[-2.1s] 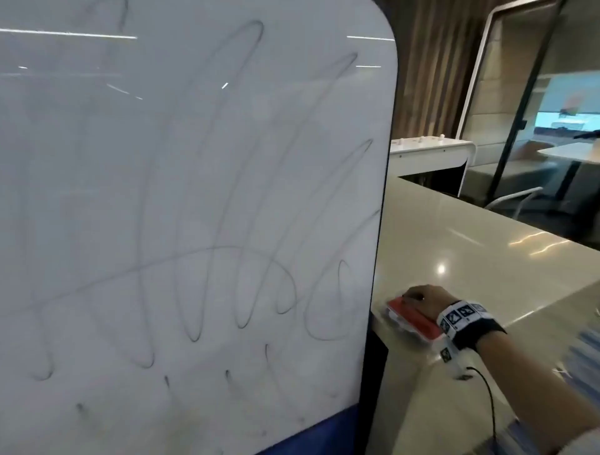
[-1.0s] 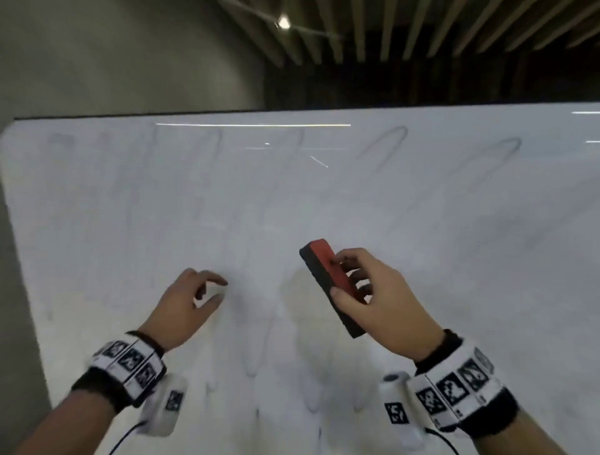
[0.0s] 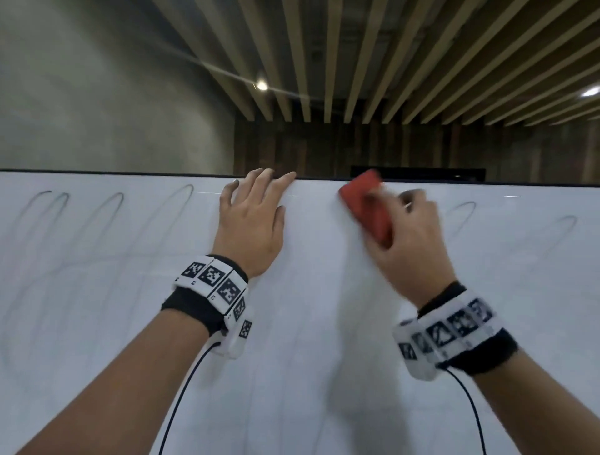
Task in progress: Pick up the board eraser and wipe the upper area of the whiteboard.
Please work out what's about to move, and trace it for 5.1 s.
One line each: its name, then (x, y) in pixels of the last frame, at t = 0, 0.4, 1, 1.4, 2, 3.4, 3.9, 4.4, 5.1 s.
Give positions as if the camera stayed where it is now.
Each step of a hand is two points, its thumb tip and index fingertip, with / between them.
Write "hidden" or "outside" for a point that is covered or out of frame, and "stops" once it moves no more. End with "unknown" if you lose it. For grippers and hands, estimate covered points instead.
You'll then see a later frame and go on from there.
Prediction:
red board eraser: (371, 208) (397, 196) (302, 326) (316, 331) (402, 241) (547, 212) (461, 252) (480, 240) outside
left hand: (277, 208)/(286, 175) (275, 208)/(286, 174) (277, 207)/(284, 176) (298, 208)/(285, 177) (339, 211)/(352, 176) (397, 209)/(414, 177) (402, 207)/(408, 177) (395, 213)/(410, 178) (431, 205)/(414, 179)
right hand: (367, 228)/(373, 193) (388, 214)/(398, 183) (316, 340)/(297, 321) (328, 347)/(311, 329) (406, 258)/(401, 230) (533, 245)/(547, 201) (467, 277)/(466, 244) (488, 267)/(486, 231) outside

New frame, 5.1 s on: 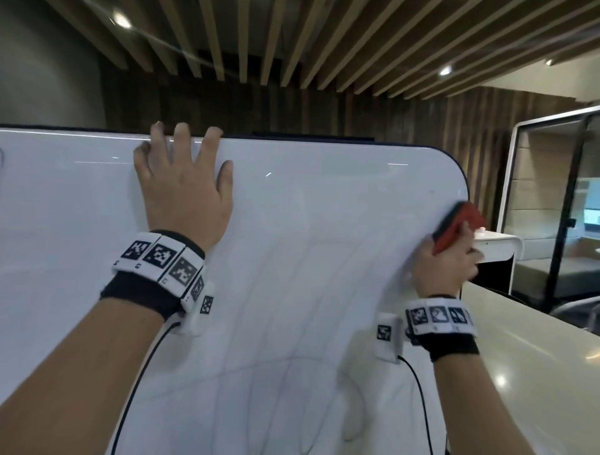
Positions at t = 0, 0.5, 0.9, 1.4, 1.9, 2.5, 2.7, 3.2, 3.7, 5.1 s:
red board eraser: (457, 229) (442, 220) (450, 269) (434, 271) (456, 275) (378, 217) (264, 277) (247, 272) (177, 336) (177, 383)
left hand: (223, 163)/(208, 133) (224, 162)/(207, 134) (226, 167)/(207, 131) (227, 167)/(208, 130) (227, 166)/(210, 129) (224, 177)/(210, 129) (225, 177)/(211, 129) (224, 181)/(211, 130) (103, 247)/(119, 211) (141, 250)/(123, 216)
right hand: (431, 235)/(462, 224) (418, 229)/(450, 214) (423, 278)/(452, 263) (408, 284)/(437, 263) (432, 280)/(460, 268) (354, 237)/(378, 210) (278, 294)/(267, 271) (260, 289)/(244, 269) (206, 347)/(175, 337) (211, 387)/(183, 386)

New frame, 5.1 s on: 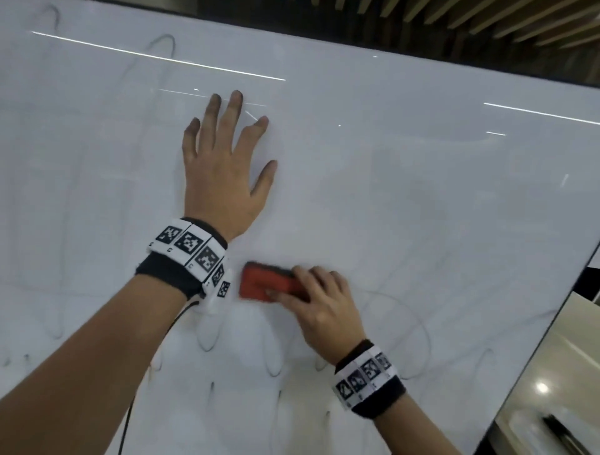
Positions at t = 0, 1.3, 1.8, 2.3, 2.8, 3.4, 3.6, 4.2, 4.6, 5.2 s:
red board eraser: (274, 284) (449, 241) (539, 329) (560, 330) (559, 328) (497, 297) (304, 294) (306, 307) (263, 336) (262, 374)
left hand: (270, 158)/(257, 122) (374, 196)/(371, 157) (381, 214)/(381, 177) (384, 215)/(380, 179) (379, 221)/(381, 181) (290, 207)/(304, 173) (295, 209)/(309, 175) (280, 216)/(303, 188) (240, 260)/(266, 227) (256, 266)/(270, 228)
right hand: (300, 296)/(280, 287) (438, 262)/(454, 239) (509, 326)/(541, 326) (538, 323)/(568, 327) (538, 323)/(568, 329) (459, 301)/(492, 295) (314, 321)/(308, 297) (314, 329)/(307, 310) (280, 353)/(266, 338) (285, 388)/(261, 376)

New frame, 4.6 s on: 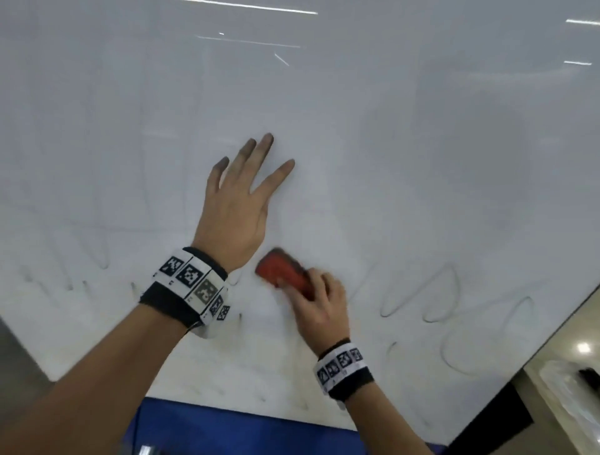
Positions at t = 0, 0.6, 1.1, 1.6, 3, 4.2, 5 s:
red board eraser: (285, 273) (286, 308) (298, 287) (331, 281) (560, 287) (406, 279) (497, 300)
left hand: (259, 195)/(284, 159) (275, 201)/(288, 160) (286, 201)/(288, 163) (302, 202)/(294, 166) (363, 228)/(337, 178) (364, 225)/(335, 181) (363, 230)/(333, 194)
right hand: (302, 290)/(287, 275) (308, 322)/(284, 310) (324, 297)/(305, 284) (344, 300)/(339, 281) (523, 282)/(568, 284) (409, 298)/(417, 278) (460, 307)/(497, 299)

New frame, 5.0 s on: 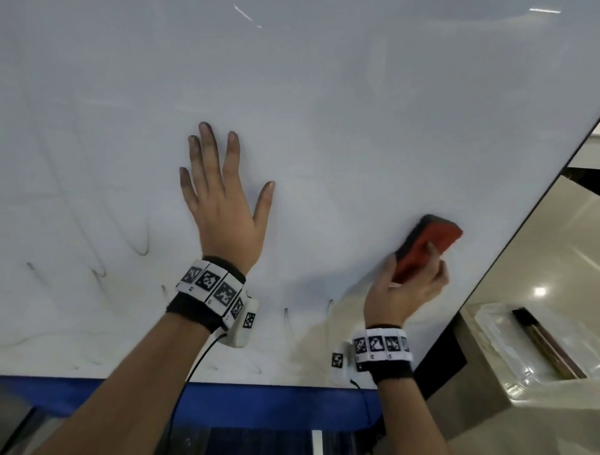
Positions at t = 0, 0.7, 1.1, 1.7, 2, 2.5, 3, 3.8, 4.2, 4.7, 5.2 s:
red board eraser: (425, 248) (346, 278) (388, 252) (428, 291) (425, 303) (402, 315) (403, 307) (329, 294) (300, 288) (383, 364) (379, 383)
left hand: (268, 178)/(226, 137) (274, 185)/(236, 140) (318, 220)/(302, 175) (316, 223)/(302, 182) (314, 225)/(302, 185) (306, 241)/(299, 201) (291, 257)/(291, 216) (261, 263)/(234, 225) (268, 265)/(235, 229) (268, 268)/(236, 235) (268, 270)/(235, 240)
right hand: (390, 258)/(424, 247) (356, 297)/(352, 278) (377, 271)/(398, 253) (401, 296)/(432, 291) (398, 302)/(431, 301) (381, 319)/(405, 312) (383, 316)/(401, 305) (331, 314)/(330, 300) (312, 304)/(304, 292) (368, 366)/(391, 365) (366, 382)/(386, 386)

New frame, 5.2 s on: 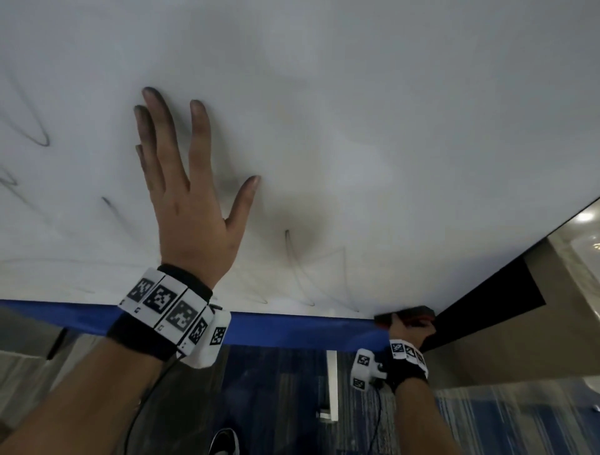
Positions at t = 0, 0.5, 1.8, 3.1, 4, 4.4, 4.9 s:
red board eraser: (406, 317) (409, 316) (365, 292) (317, 285) (292, 290) (274, 280) (250, 293)
left hand: (252, 171)/(190, 116) (261, 191)/(204, 129) (251, 208)/(222, 159) (230, 222)/(231, 176) (202, 217)/(202, 174) (190, 229)/(207, 185) (155, 207)/(110, 156)
right hand: (390, 316)/(414, 320) (386, 309)/(417, 301) (349, 284)/(372, 282) (314, 278)/(331, 285) (281, 285)/(305, 289) (268, 282)/(280, 282) (241, 290)/(262, 291)

